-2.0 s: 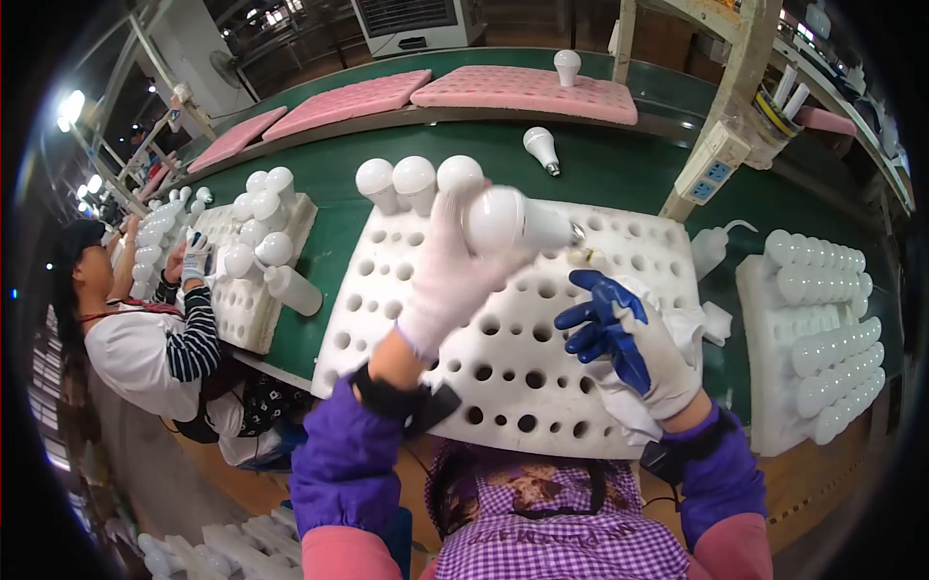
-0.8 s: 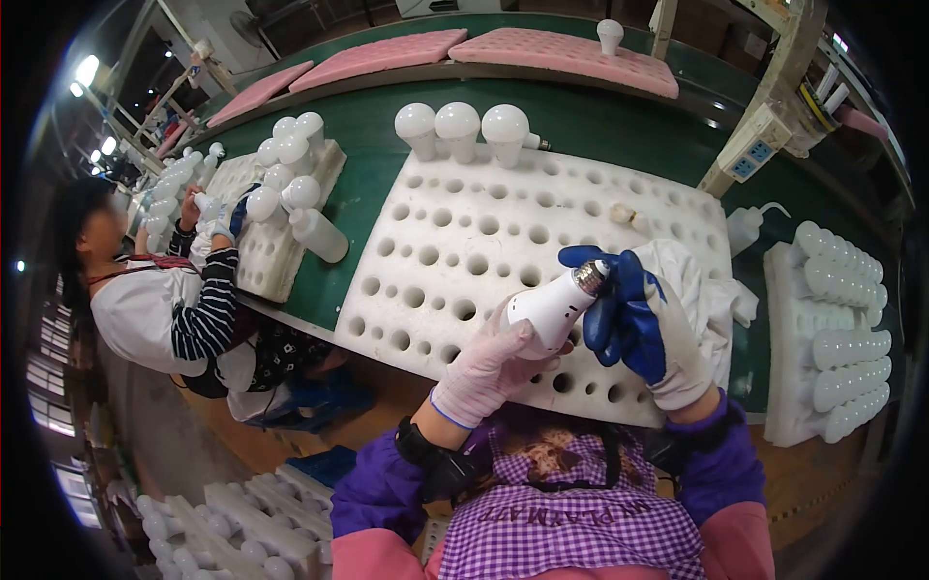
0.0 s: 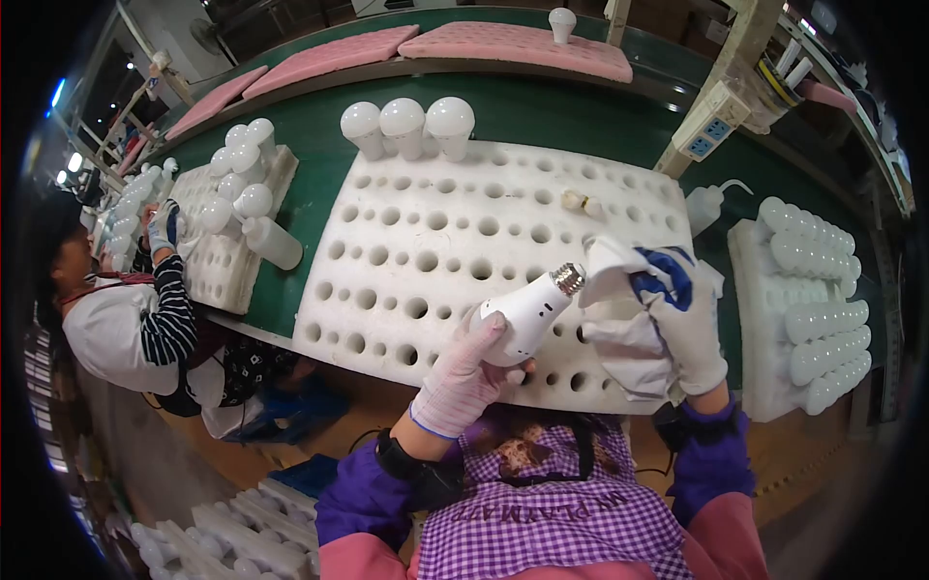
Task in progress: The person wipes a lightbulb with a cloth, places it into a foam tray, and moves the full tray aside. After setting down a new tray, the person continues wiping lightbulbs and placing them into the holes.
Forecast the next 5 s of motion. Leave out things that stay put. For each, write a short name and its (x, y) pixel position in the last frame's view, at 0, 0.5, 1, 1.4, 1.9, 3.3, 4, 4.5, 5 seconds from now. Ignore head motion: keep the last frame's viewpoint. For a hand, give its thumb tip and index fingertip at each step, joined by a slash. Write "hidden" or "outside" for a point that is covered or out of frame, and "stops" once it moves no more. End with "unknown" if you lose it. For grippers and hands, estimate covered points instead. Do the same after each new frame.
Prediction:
white lightbulb: (525, 313) (546, 330) (533, 327) (520, 313) (517, 321) (493, 291) (562, 117) (461, 122) (461, 122)
white lightbulb: (450, 126) (450, 126) (450, 126) (450, 126) (450, 126) (450, 126) (450, 126) (464, 113) (504, 288)
white wiping cloth: (627, 322) (595, 334) (586, 336) (606, 332) (595, 333) (605, 324) stops
left hand: (490, 318)/(512, 306) (560, 351)/(531, 307) (495, 299)/(525, 308) (478, 297)/(510, 304) (477, 284)/(532, 299) (515, 340)/(473, 261) (457, 195)/(440, 133) (455, 134)/(460, 79) (513, 339)/(462, 245)
right hand: (641, 297)/(635, 258) (593, 299)/(594, 272) (600, 318)/(606, 265) (628, 318)/(624, 243) (623, 296)/(599, 243) (607, 309)/(616, 243) (584, 181)/(566, 147) (545, 278)/(525, 256) (586, 246)/(536, 256)

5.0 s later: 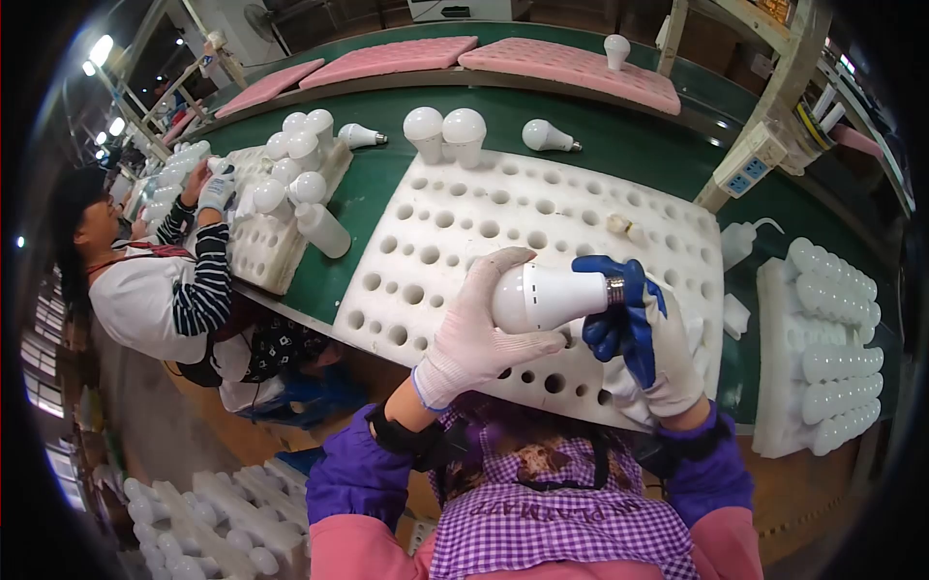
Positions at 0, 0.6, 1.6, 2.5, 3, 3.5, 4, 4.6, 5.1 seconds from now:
white lightbulb: (552, 297) (550, 330) (574, 326) (570, 222) (470, 122) stops
white lightbulb: (464, 135) (464, 135) (464, 135) (464, 135) (472, 129) (523, 257) (531, 303) (533, 320) (548, 315)
left hand: (557, 344)/(519, 253) (508, 292)/(546, 311) (573, 367)/(547, 289) (537, 280)/(503, 241) (478, 152)/(471, 101) (545, 285)/(491, 217) (539, 344)/(514, 268) (504, 329)/(531, 307) (552, 361)/(524, 269)
right hand: (633, 266)/(585, 271) (608, 285)/(582, 294) (610, 316)/(601, 293) (632, 220)/(618, 195) (555, 298)/(542, 268) (595, 248)/(557, 257) (590, 276)/(571, 290) (561, 335)/(564, 288) (604, 280)/(587, 306)

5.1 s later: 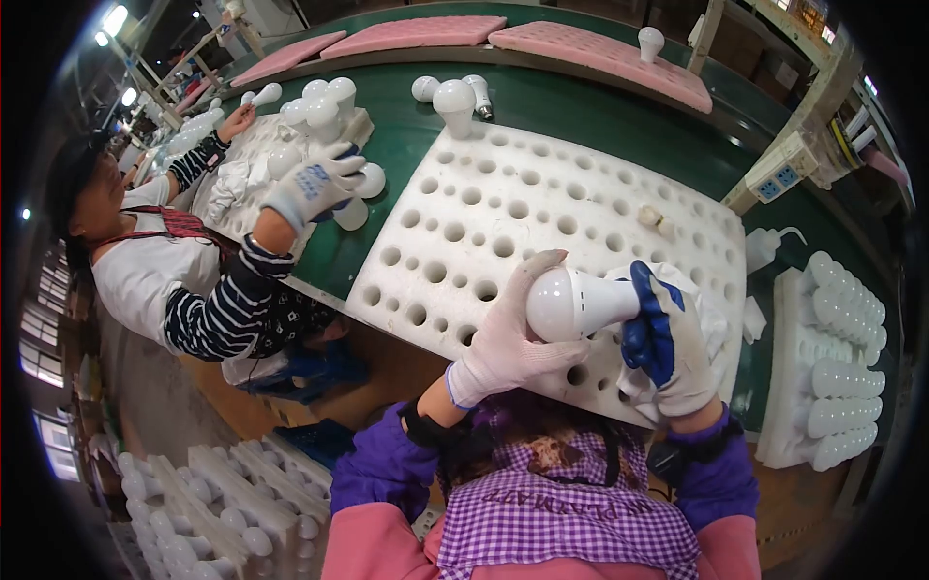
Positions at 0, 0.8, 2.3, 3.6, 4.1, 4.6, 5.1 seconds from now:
white lightbulb: (581, 304) (576, 297) (568, 307) (553, 297) (563, 300) (573, 327) (567, 317)
small cream-colored cleaning tool: (653, 219) (653, 219) (653, 219) (651, 220) (654, 266) (624, 294) (621, 285)
left hand: (583, 353)/(559, 254) (561, 324)/(528, 244) (563, 349)/(550, 276) (551, 325)/(527, 277) (564, 325)/(537, 280) (572, 354)/(554, 293) (572, 343)/(552, 291)
right hand: (642, 273)/(622, 299) (630, 311)/(620, 285) (651, 274)/(609, 274) (647, 231)/(654, 217) (651, 290)/(651, 241) (622, 306)/(613, 303) (632, 302)/(623, 282)

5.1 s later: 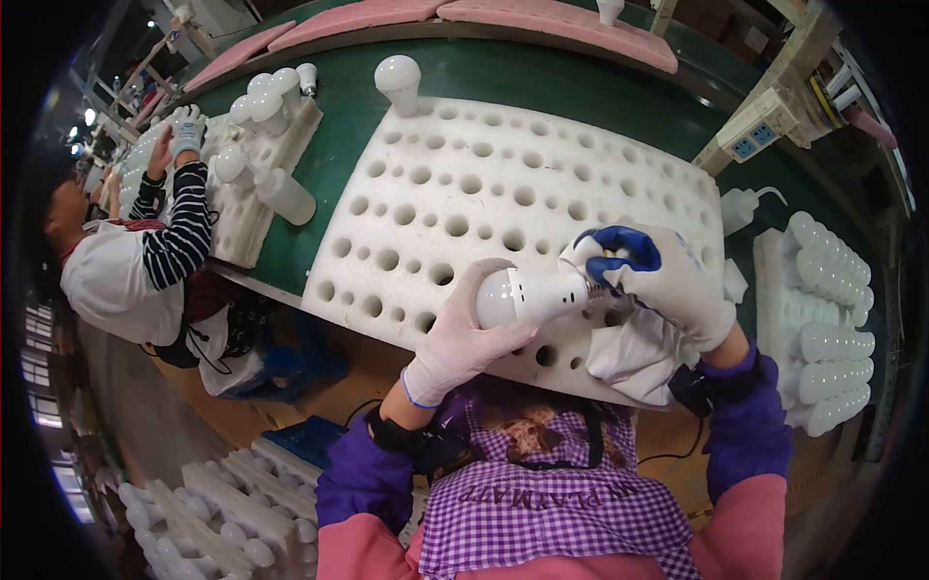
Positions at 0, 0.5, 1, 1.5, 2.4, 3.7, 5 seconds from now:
white lightbulb: (528, 296) (523, 286) (521, 266) (514, 273) (491, 252) (590, 316) (587, 288)
white wiping cloth: (636, 348) (636, 348) (636, 348) (636, 348) (636, 348) (612, 345) (639, 324)
small cream-colored cleaning tool: (584, 258) hidden hidden hidden (619, 154) (623, 174) (623, 174)
left hand: (535, 325)/(511, 269) (532, 305)/(503, 262) (516, 291)/(489, 252) (522, 304)/(491, 248) (437, 266)/(488, 250) (593, 380)/(590, 312) (543, 283)/(543, 260)
right hand: (598, 275)/(588, 254) (583, 293)/(564, 260) (583, 297)/(581, 254) (552, 300)/(546, 243) (610, 167)/(620, 135) (568, 317)/(607, 264) (639, 352)/(677, 262)

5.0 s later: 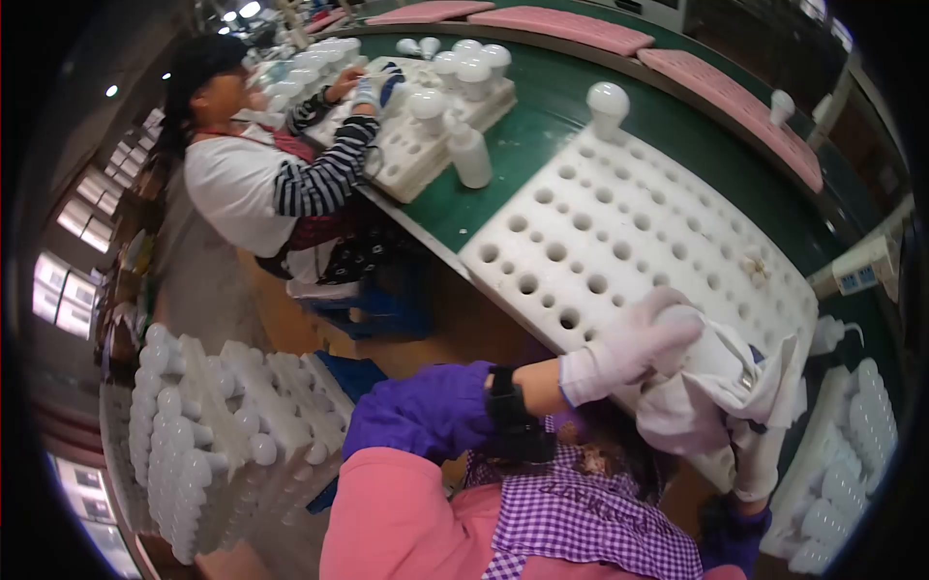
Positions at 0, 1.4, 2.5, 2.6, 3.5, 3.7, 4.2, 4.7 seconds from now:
white lightbulb: (704, 345) (659, 298) (754, 144) stops
white lightbulb: (607, 109) (607, 109) (607, 109) (612, 107) (645, 274) (654, 308) (662, 319) (662, 320)
white wiping cloth: (718, 399) (737, 365) (770, 373) stops
left hand: (696, 319)/(690, 306) (627, 281)/(640, 279) (611, 144)/(599, 95) (613, 128)/(616, 76) (638, 298)/(605, 229) (642, 316)/(638, 272) (624, 275)/(658, 308) (615, 280)/(654, 310)
right hand: (723, 411)/(776, 350) (754, 345)/(756, 291) (664, 265)/(663, 242) (665, 265)/(664, 243) (682, 312)/(688, 251) (687, 327)/(687, 285) (718, 306)/(694, 297) (698, 317)/(690, 297)

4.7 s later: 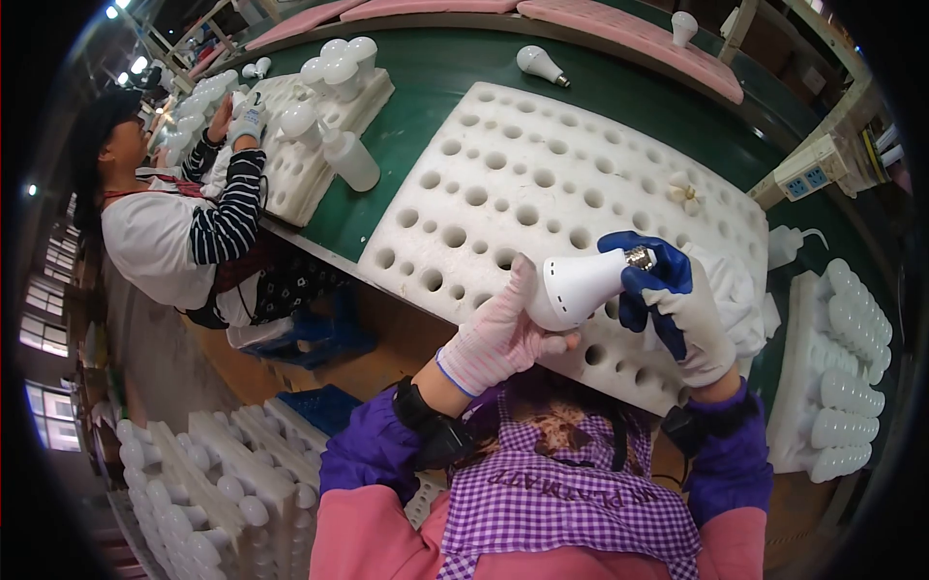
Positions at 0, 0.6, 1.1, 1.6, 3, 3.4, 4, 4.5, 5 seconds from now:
white lightbulb: (581, 286) (576, 299) (574, 294) (608, 208) (728, 165) stops
white wiping cloth: (729, 300) (729, 300) (729, 300) (729, 300) (690, 310) (681, 306) (707, 309) (731, 362) (733, 422)
white foam tray with holes: (573, 232) (573, 232) (573, 232) (573, 232) (574, 251) (565, 250) (574, 224) (302, 163) (127, 478)
left hand: (515, 255)/(573, 273) (553, 333)/(567, 280) (572, 351)/(545, 252) (565, 293)/(547, 241) (463, 318)/(414, 297) (480, 312)/(463, 301) (529, 306)/(499, 290) (254, 397)/(214, 328) outside/(145, 562)
right hand: (622, 273)/(610, 251) (608, 328)/(609, 260) (612, 303)/(608, 261) (651, 217)/(644, 178) (735, 323)/(755, 274) (720, 327)/(733, 287) (737, 341)/(746, 308) (733, 376)/(764, 346) (620, 452)/(602, 424)

